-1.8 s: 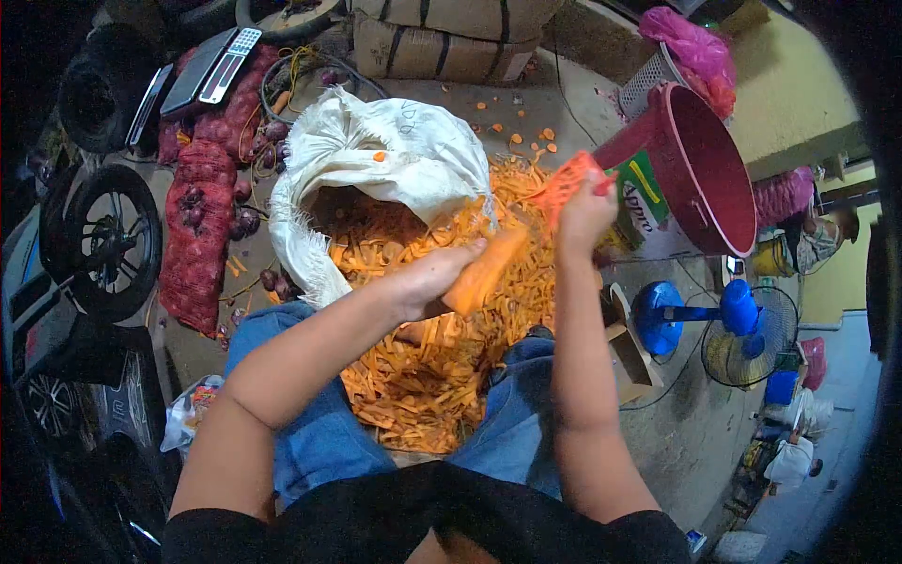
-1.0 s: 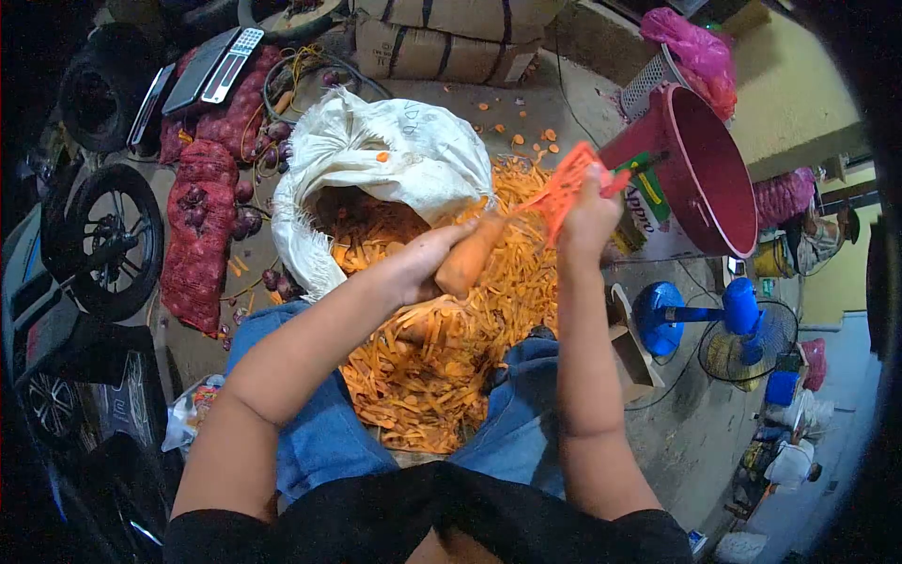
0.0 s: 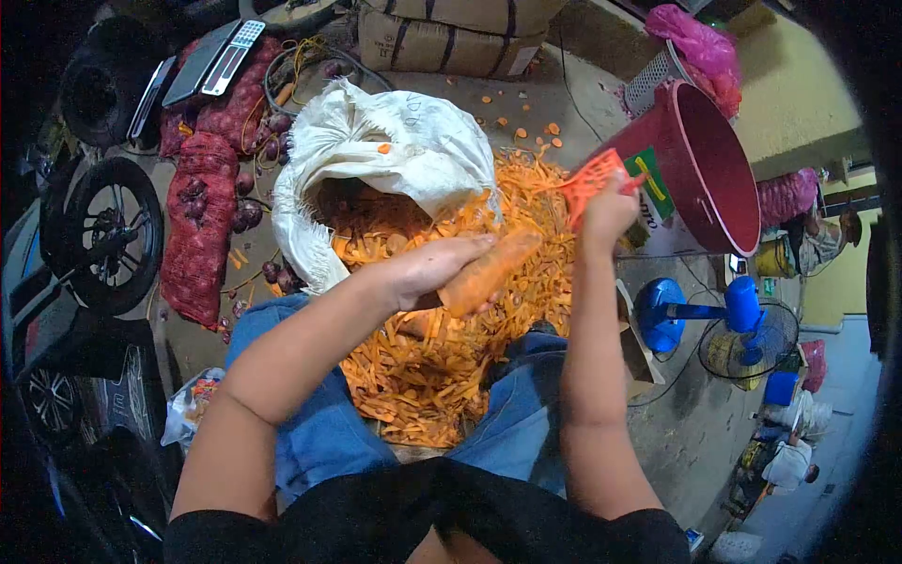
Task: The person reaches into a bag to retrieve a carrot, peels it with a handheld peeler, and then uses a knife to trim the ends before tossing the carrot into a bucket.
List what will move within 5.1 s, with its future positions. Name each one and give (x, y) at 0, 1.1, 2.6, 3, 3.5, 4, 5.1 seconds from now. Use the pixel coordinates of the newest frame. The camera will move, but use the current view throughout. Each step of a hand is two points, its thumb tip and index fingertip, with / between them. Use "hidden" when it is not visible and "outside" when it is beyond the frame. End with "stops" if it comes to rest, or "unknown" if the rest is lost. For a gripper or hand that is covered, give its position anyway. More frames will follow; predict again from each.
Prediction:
slim orange carrot: (489, 272) (491, 261) (477, 238) (501, 273) (500, 266) (463, 247) (466, 251)
orange plastic peeler: (591, 183) (581, 183) (555, 183) (589, 181) (570, 181) (483, 219) (484, 222)
small red-handled knife: (641, 178) (633, 177) (619, 174) (640, 183) (620, 176) (551, 183) (555, 182)
left hand: (490, 232)/(506, 255) (485, 229)/(504, 252) (469, 215)/(493, 233) (490, 238)/(511, 258) (488, 235)/(508, 261) (470, 204)/(495, 219) (468, 209)/(493, 231)
right hand: (613, 167)/(602, 175) (608, 166)/(597, 176) (588, 165)/(573, 175) (613, 168)/(598, 179) (595, 161)/(584, 170) (529, 171)/(512, 187) (535, 172)/(524, 180)

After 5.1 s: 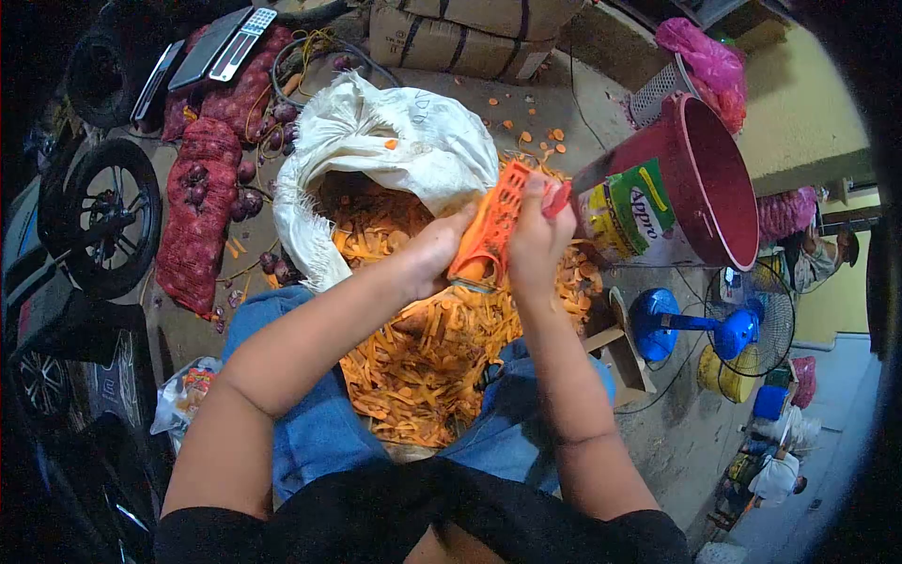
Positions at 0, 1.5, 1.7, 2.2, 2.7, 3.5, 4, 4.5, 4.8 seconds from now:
slim orange carrot: (474, 251) (488, 258) (481, 256) (468, 231) (483, 262) (476, 254) (464, 241) (486, 264) (460, 204)
orange plastic peeler: (495, 223) (569, 185) (616, 193) (500, 214) (562, 188) (507, 207) (563, 187) (581, 187) (536, 232)
small red-handled knife: (567, 188) (634, 182) (673, 205) (574, 176) (622, 178) (574, 178) (628, 175) (640, 182) (561, 186)
left hand: (478, 209)/(501, 232) (485, 225)/(503, 246) (483, 227)/(503, 252) (465, 198)/(496, 209) (486, 228)/(504, 254) (478, 212)/(505, 236) (470, 209)/(484, 236) (486, 225)/(500, 257) (477, 223)/(462, 204)
right hand: (548, 176)/(536, 183) (609, 167)/(592, 178) (650, 181)/(632, 183) (542, 165)/(526, 182) (597, 167)/(582, 177) (546, 168)/(530, 183) (598, 162)/(579, 168) (614, 167)/(597, 177) (552, 177)/(546, 183)

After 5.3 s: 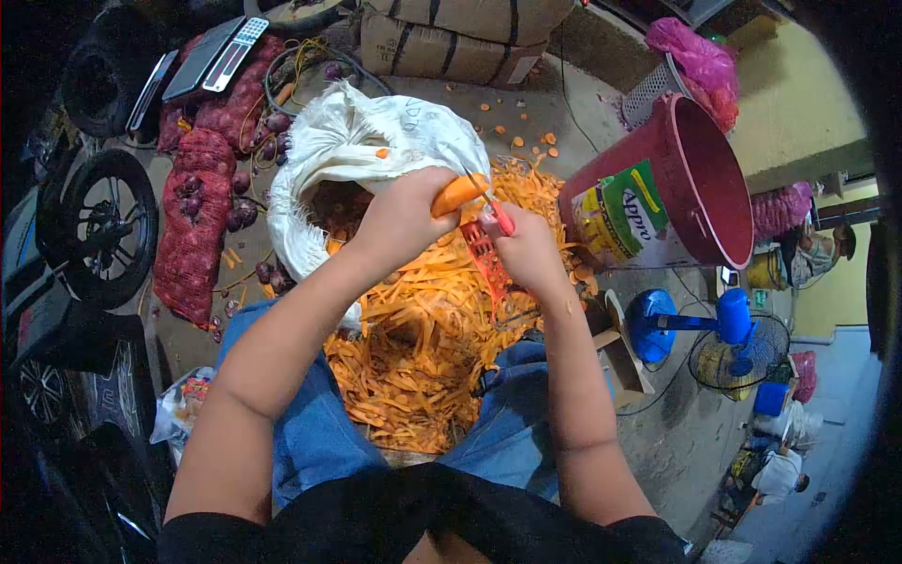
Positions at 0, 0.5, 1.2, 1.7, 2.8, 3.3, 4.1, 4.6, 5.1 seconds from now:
slim orange carrot: (454, 196) (474, 242) (473, 221) (472, 215) (466, 239) (462, 227) (456, 198) (460, 200) (457, 206)
orange plastic peeler: (488, 264) (501, 279) (470, 295) (460, 293) (494, 278) (468, 290) (478, 259) (468, 271) (450, 289)
small red-handled knife: (492, 204) (505, 213) (496, 223) (493, 215) (508, 221) (505, 216) (501, 207) (481, 218) (462, 249)
left hand: (455, 215)/(454, 191) (484, 258)/(493, 222) (479, 227)/(465, 179) (481, 220)/(470, 177) (466, 266)/(480, 242) (478, 258)/(489, 209) (456, 225)/(453, 196) (456, 219)/(453, 195) (458, 225)/(457, 182)
right hand: (485, 221)/(490, 223) (491, 227)/(485, 226) (463, 244)/(455, 235) (461, 236)/(446, 233) (490, 233)/(485, 235) (458, 243)/(457, 241) (489, 216)/(492, 219) (481, 242)/(483, 237) (452, 258)/(456, 264)

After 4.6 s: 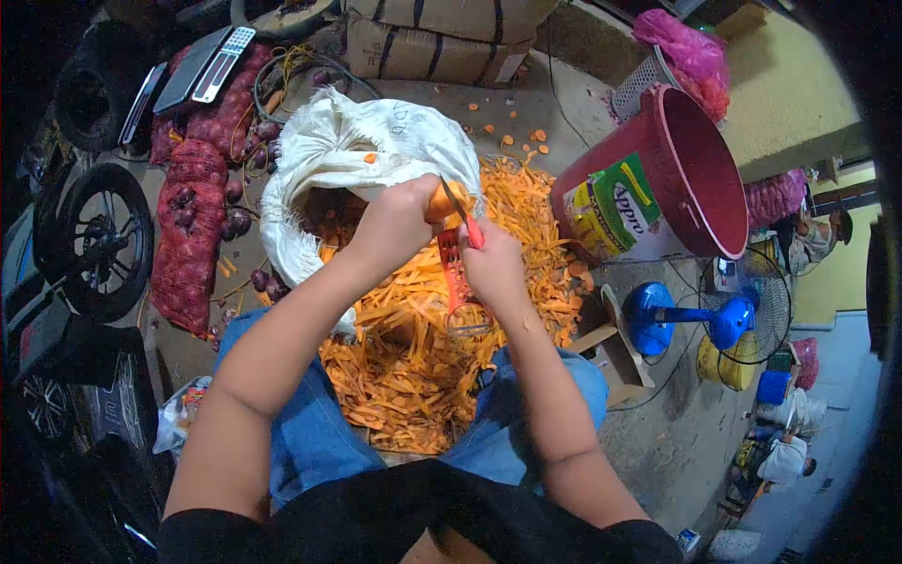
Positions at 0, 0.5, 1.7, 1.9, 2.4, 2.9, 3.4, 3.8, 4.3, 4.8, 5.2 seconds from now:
slim orange carrot: (444, 202) (438, 208) (757, 169) hidden hidden hidden hidden hidden hidden hidden hidden
orange plastic peeler: (455, 272) (441, 291) (688, 272) (681, 267) (648, 238) (620, 220) (600, 216) (592, 214) (593, 216) (585, 215) (585, 214)
small red-handled knife: (467, 219) (451, 250) (708, 296) (698, 286) (666, 249) (637, 224) (620, 213) (612, 208) stops
left hand: (441, 221)/(437, 197) (440, 227)/(436, 184) (637, 163)/(622, 105) (443, 180)/(432, 165) (357, 269)/(352, 271) (302, 258)/(297, 256) (330, 264)/(322, 263) (320, 250)/(317, 255) (309, 238)/(302, 238) (352, 261)/(346, 263) (360, 253)/(354, 259)
right hand: (466, 243)/(470, 237) (442, 260)/(446, 265) (713, 271)/(703, 261) (703, 262)/(693, 249) (665, 222)/(652, 222) (633, 199)/(619, 205) (610, 190)/(598, 195) (599, 186)/(588, 187) (598, 189)/(587, 188) (588, 187)/(576, 186) (589, 186)/(576, 185)

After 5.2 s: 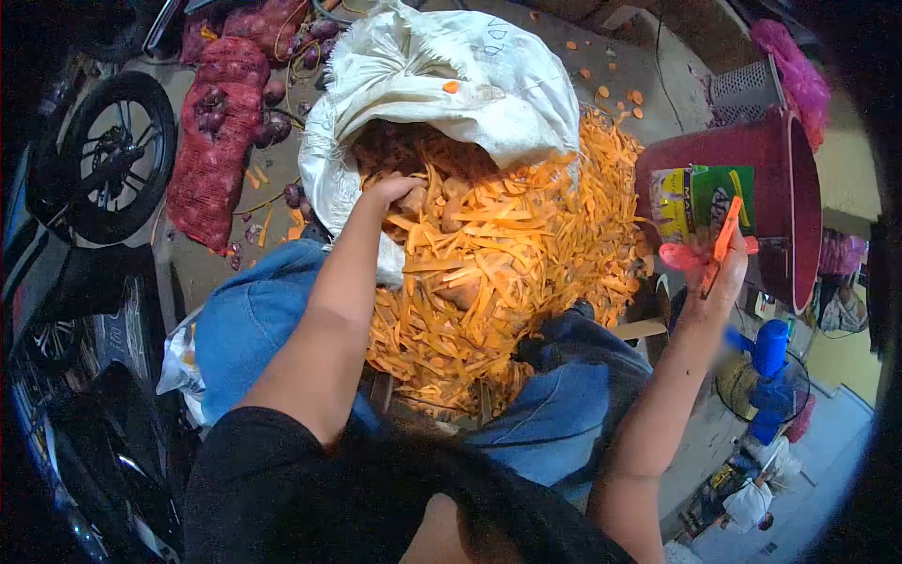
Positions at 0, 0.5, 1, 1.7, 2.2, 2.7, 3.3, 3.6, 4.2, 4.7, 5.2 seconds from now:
large thick carrot: (411, 200) (391, 184) (496, 181) (594, 261) (568, 268) (601, 301) (588, 304) (575, 264) (579, 283) (586, 314) (576, 306)
orange plastic peeler: (722, 244) (723, 247) (712, 250) (647, 245) (611, 261) (709, 235) (677, 226) (681, 233) (712, 239) (705, 233) (657, 235)
small red-handled knife: (747, 245) (753, 254) (747, 260) (705, 238) (690, 237) (753, 259) (727, 235) (745, 247) (766, 262) (751, 249) (723, 232)
left hand: (422, 184)/(412, 188) (398, 181)/(381, 139) (507, 78)/(528, 78) (595, 224)/(614, 248) (569, 223)/(598, 245) (611, 270)/(618, 288) (603, 265)/(607, 255) (598, 229)/(604, 247) (601, 252)/(606, 272) (606, 277)/(607, 292) (602, 256)/(606, 272)
right hand: (735, 214)/(723, 207) (743, 229)/(734, 214) (740, 233)/(729, 220) (691, 215)/(671, 217) (670, 226)/(650, 235) (736, 232)/(720, 229) (712, 217)/(697, 226) (725, 227)/(707, 222) (746, 235)/(726, 226) (734, 228)/(718, 228) (712, 220)/(694, 223)

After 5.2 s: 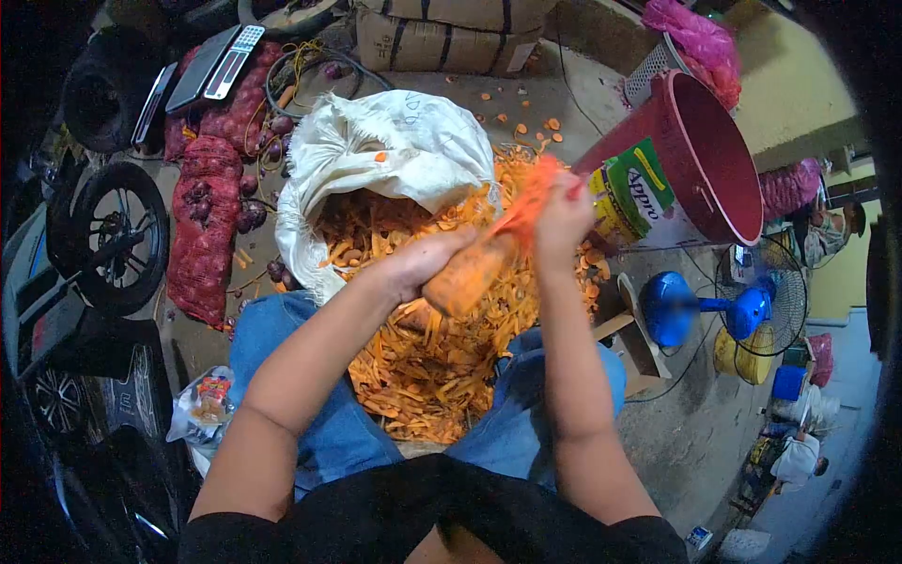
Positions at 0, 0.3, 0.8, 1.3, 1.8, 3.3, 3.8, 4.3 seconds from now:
large thick carrot: (471, 274) (462, 240) (465, 251) (483, 271) (465, 267) (477, 277) (462, 263) (468, 263)
orange plastic peeler: (526, 206) (544, 197) (593, 193) (576, 192) (482, 228) (552, 194) (475, 230) (584, 182)
small red-handled knife: (582, 180) (609, 183) (646, 197) (625, 191) (535, 193) (598, 185) (530, 190) (643, 191)
left hand: (473, 229)/(491, 244) (463, 214)/(486, 228) (468, 226)/(491, 234) (478, 234)/(496, 250) (469, 219)/(490, 229) (482, 237)/(500, 247) (468, 214)/(490, 221) (465, 223)/(486, 241)
right hand: (564, 175)/(557, 186) (580, 173)/(561, 181) (613, 182)/(598, 188) (600, 175)/(589, 183) (518, 184)/(512, 196) (582, 171)/(573, 183) (507, 189)/(507, 200) (621, 172)/(609, 176)

